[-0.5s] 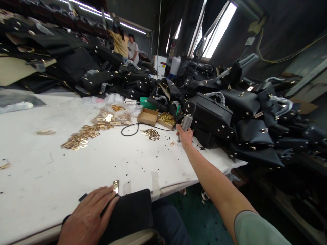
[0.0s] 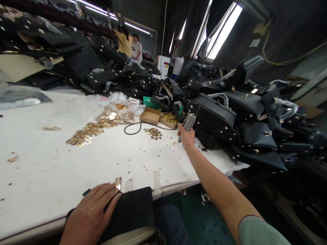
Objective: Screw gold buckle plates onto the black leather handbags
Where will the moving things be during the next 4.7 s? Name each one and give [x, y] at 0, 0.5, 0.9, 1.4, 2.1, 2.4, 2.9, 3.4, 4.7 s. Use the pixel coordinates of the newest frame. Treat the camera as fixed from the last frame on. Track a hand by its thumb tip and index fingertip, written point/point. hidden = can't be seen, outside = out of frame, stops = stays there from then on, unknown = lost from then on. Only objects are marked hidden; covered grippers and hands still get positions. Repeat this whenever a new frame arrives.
grey electric screwdriver: [188, 126] [144, 149] [132, 158] [132, 158] [134, 156] [133, 156] [127, 158] [127, 159] [108, 167]
black leather handbag: [125, 218] outside outside outside outside outside outside outside outside
left hand: [120, 199]/[121, 189] [123, 200]/[122, 193] [120, 199]/[122, 194] [118, 198]/[121, 194] [120, 200]/[121, 194] [120, 198]/[119, 192] [120, 199]/[114, 193] [120, 198]/[117, 196] [120, 197]/[120, 192]
right hand: [179, 124]/[181, 127] [132, 147]/[135, 152] [117, 159]/[122, 162] [115, 160]/[121, 163] [117, 159]/[122, 161] [115, 158]/[120, 160] [109, 164]/[114, 165] [107, 167]/[113, 167] [90, 186]/[105, 185]

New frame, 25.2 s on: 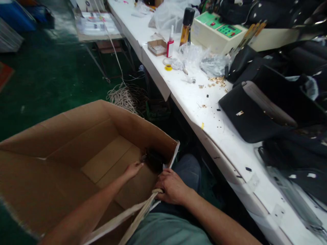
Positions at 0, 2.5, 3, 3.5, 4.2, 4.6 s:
black leather handbag: [301, 163] [304, 154] outside outside stops
black leather handbag: [155, 161] hidden hidden hidden [266, 232] [261, 210]
right hand: [155, 198]/[155, 193] outside unknown

